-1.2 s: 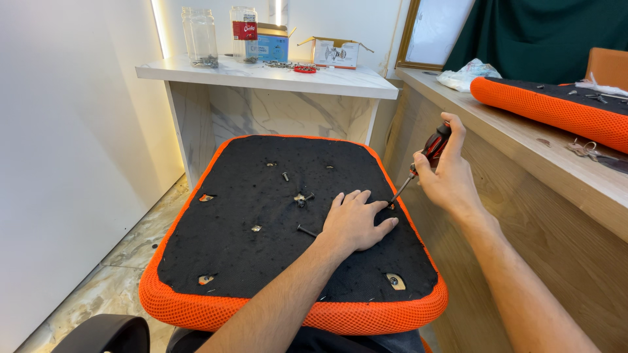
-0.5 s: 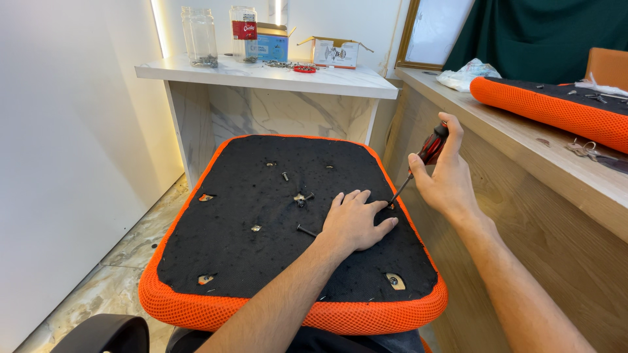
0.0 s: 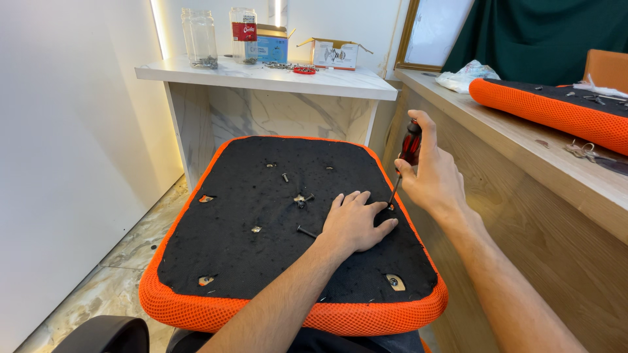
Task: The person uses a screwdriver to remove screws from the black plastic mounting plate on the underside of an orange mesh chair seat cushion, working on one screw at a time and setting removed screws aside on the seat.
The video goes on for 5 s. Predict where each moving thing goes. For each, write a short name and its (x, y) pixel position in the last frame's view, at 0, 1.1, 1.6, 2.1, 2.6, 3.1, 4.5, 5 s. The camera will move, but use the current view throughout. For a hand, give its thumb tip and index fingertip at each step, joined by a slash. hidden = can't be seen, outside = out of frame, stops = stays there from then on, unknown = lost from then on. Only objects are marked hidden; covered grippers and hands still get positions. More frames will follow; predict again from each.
red and black screwdriver: (407, 155) (422, 157) (423, 154) (423, 156) (421, 153) (421, 154) (486, 224) (425, 204)
left hand: (394, 224)/(383, 205) (393, 225)/(383, 205) (394, 224)/(384, 204) (394, 224)/(384, 204) (394, 223)/(372, 196) (393, 222)/(376, 199) (395, 287)/(398, 279) (387, 283)/(393, 274)
right hand: (399, 167)/(416, 117) (409, 162)/(443, 117) (409, 160)/(440, 109) (410, 160)/(445, 116) (407, 157)/(438, 110) (409, 159)/(441, 113) (514, 199)/(502, 176) (467, 170)/(416, 186)

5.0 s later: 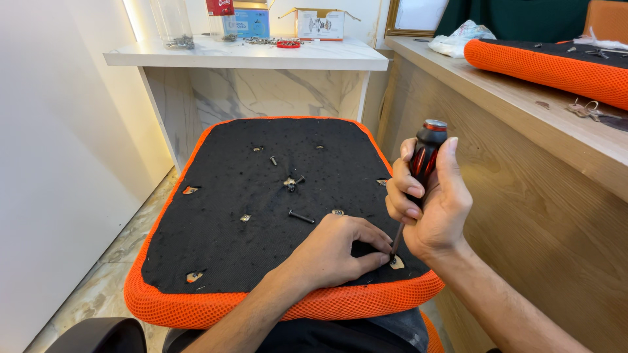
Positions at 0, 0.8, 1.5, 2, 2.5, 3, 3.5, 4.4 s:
red and black screwdriver: (418, 178) (390, 186) (414, 182) (406, 187) (416, 180) (413, 183) (413, 183) (418, 182)
left hand: (384, 262)/(390, 253) (400, 257)/(394, 254) (398, 267)/(394, 258) (399, 268)/(383, 258) (395, 268)/(393, 255) (392, 265)/(393, 254) (384, 256)/(395, 251) (382, 255)/(376, 225)
right hand: (461, 138)/(408, 160) (404, 133)/(376, 161) (460, 136)/(402, 155) (440, 158)/(393, 165) (451, 159)/(407, 164) (452, 152)/(398, 167) (447, 159)/(403, 165) (440, 160)/(410, 165)

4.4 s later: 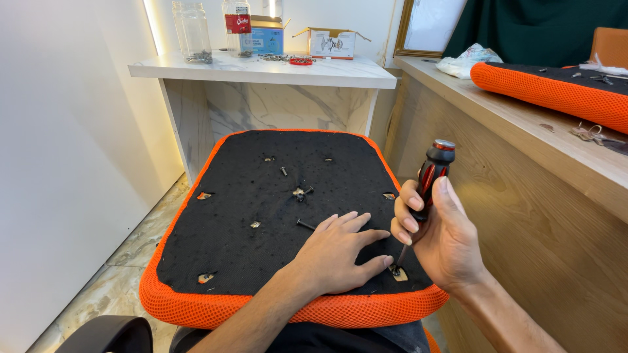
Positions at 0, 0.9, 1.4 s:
left hand: (388, 265)/(382, 236) (387, 259)/(387, 231) (379, 274)/(390, 266)
right hand: (446, 174)/(417, 178) (450, 173)/(404, 185) (458, 175)/(408, 181)

